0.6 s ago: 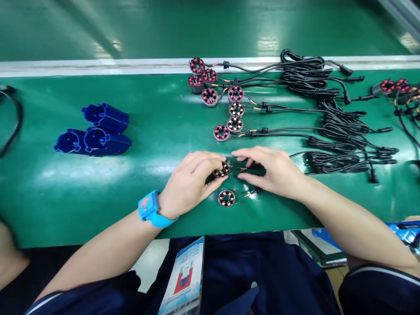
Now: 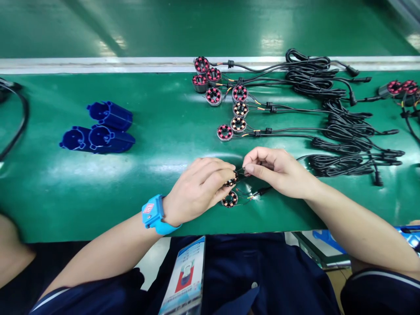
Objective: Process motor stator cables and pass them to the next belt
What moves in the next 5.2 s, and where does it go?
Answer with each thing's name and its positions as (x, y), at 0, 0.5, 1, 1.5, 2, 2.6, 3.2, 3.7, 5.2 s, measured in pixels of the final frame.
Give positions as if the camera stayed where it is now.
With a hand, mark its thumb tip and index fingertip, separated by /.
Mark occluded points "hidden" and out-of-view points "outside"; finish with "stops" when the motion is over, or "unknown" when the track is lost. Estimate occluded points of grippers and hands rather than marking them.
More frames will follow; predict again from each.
copper-wound stator with black cable: (230, 179) (224, 182) (226, 191) stops
red-wound stator with black cable: (225, 133) (225, 133) (226, 141) (224, 160) (227, 165) (224, 175) stops
copper-wound stator with black cable: (238, 124) (238, 124) (238, 124) (238, 124) (238, 124) (235, 132) (229, 148) (230, 152) (224, 160)
copper-wound stator with black cable: (240, 109) (240, 109) (240, 109) (240, 109) (240, 109) (240, 109) (240, 109) (240, 109) (234, 132)
left hand: (232, 184)/(235, 177) (237, 189)/(237, 179) (229, 160)/(227, 147) (231, 166)/(226, 155) (236, 174)/(229, 168) (239, 141)/(235, 133) (236, 153)/(230, 147) (239, 158)/(234, 151) (239, 136)/(237, 127)
right hand: (245, 168)/(245, 172) (246, 167)/(235, 155) (255, 154)/(245, 141) (243, 166)/(239, 159) (244, 159)/(233, 147) (254, 146)/(248, 123) (245, 155)/(245, 152) (247, 141)/(240, 139) (249, 121)/(247, 128)

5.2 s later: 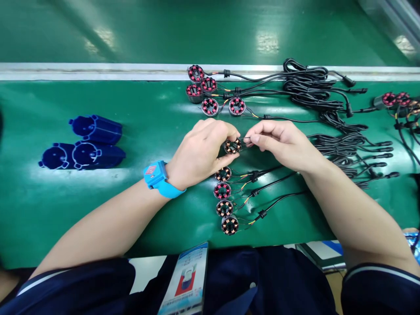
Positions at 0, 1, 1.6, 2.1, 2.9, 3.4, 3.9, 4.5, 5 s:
copper-wound stator with black cable: (232, 146) (234, 164) stops
red-wound stator with black cable: (237, 107) (240, 132) (237, 138) (232, 147) stops
red-wound stator with black cable: (210, 107) (210, 107) (210, 107) (210, 107) (211, 123) (216, 130) (213, 138) stops
red-wound stator with black cable: (194, 91) (194, 91) (194, 91) (194, 91) (194, 91) (194, 91) (194, 91) (199, 113) (203, 114)
left hand: (237, 152)/(235, 143) (238, 140)/(235, 127) (239, 143)/(238, 137) (230, 133)/(222, 126) (211, 128)/(215, 114) (220, 141)/(216, 133) (200, 107)/(193, 93) (205, 117)/(199, 101) (214, 121)/(208, 104)
right hand: (248, 139)/(246, 143) (249, 143)/(236, 119) (253, 125)/(249, 132) (265, 126)/(251, 110) (227, 129)/(225, 123) (227, 117)/(221, 113) (241, 87)/(232, 89) (219, 120)/(206, 105) (219, 102)/(220, 109)

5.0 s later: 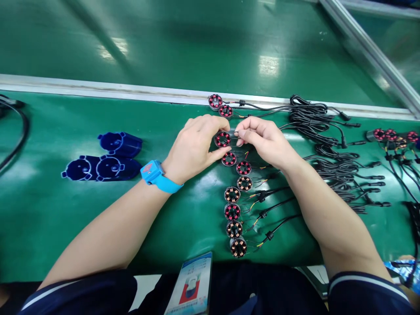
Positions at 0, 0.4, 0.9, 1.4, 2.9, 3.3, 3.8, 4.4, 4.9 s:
red-wound stator with black cable: (222, 140) (217, 150) stops
red-wound stator with black cable: (226, 111) (226, 111) (220, 126) (221, 127) (220, 140) stops
red-wound stator with black cable: (215, 101) (215, 101) (215, 101) (215, 101) (213, 113) (212, 114) (213, 116) (211, 120) (211, 117)
left hand: (231, 145)/(228, 132) (225, 135)/(222, 126) (222, 131)/(219, 127) (221, 132)/(220, 120) (215, 115)/(217, 123) (217, 116)/(221, 120) (215, 117)/(220, 124) (214, 121)/(219, 120) (217, 117)/(219, 116)
right hand: (238, 131)/(237, 136) (247, 131)/(237, 125) (231, 132)/(226, 118) (228, 113)/(231, 119) (227, 118)/(226, 119) (228, 119)/(226, 122) (227, 118)/(226, 120) stops

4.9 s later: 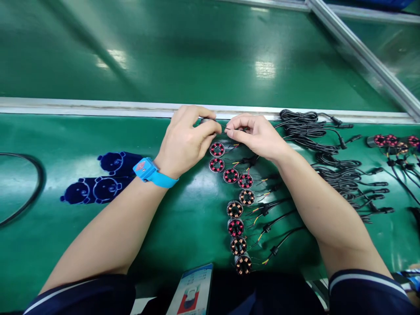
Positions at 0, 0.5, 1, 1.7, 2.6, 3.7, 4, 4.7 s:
red-wound stator with black cable: (210, 129) (214, 130) (214, 136) (219, 135) (219, 135) hidden hidden hidden
left hand: (217, 132)/(218, 132) (222, 138)/(215, 133) (216, 149)/(212, 140) (247, 187)/(243, 174) (273, 280)/(286, 246) (297, 193)/(317, 171) (303, 187)/(327, 167) (320, 184)/(343, 164)
right hand: (226, 132)/(228, 134) (235, 125)/(228, 111) (286, 107)/(292, 84) (327, 144)/(327, 123) (321, 166)/(324, 152) (327, 256)/(363, 220) (346, 235)/(388, 211) (353, 234)/(384, 214)

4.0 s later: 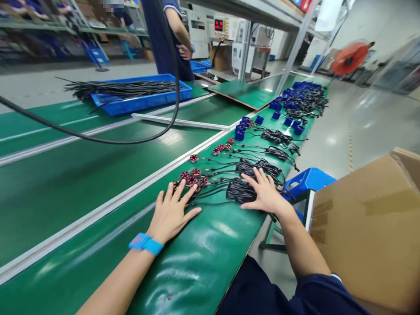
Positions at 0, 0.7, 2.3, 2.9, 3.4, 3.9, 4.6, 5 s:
copper-wound stator with black cable: hidden hidden (189, 200) (185, 218) (184, 219) (180, 217) (165, 276) (167, 273)
blue plastic housing: hidden hidden outside (118, 311) (123, 307) (123, 314) (149, 294) (151, 292)
left hand: (197, 208)/(195, 186) (205, 196)/(203, 176) outside/(31, 313) (127, 300)/(124, 282) (133, 301)/(127, 280) outside/(122, 287) (171, 298)/(137, 265) (172, 297)/(137, 272)
right hand: (242, 208)/(242, 178) (244, 204)/(246, 179) (189, 203)/(187, 200) (183, 225)/(172, 222) (182, 227)/(176, 222) (185, 226)/(171, 208) (157, 294)/(143, 283) (159, 292)/(149, 279)

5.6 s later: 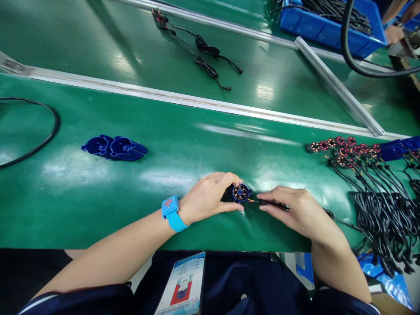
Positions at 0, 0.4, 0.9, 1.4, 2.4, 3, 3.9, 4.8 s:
copper-wound stator with black cable: (241, 192) (239, 188) (236, 190) (234, 186) (233, 187) (234, 185) (230, 184) (230, 184)
blue plastic housing: (238, 193) (237, 190) (236, 193) (233, 187) (233, 186) (234, 183) (230, 185) (230, 185)
pair of stators with bundled black cables: (205, 55) (205, 55) (205, 55) (205, 55) (205, 55) (205, 55) (205, 55) (272, 64)
left hand: (245, 210)/(238, 186) (245, 204)/(238, 193) (246, 206)/(241, 193) (250, 198)/(230, 184) (238, 194)/(231, 183) (236, 191)/(236, 186) (224, 174)/(226, 161) (218, 144)/(207, 127)
right hand: (267, 205)/(260, 197) (265, 193)/(259, 183) (262, 188)/(257, 180) (245, 193)/(242, 188) (245, 196)/(236, 188) (240, 193)/(234, 185) (282, 119)/(289, 100) (287, 84)/(294, 80)

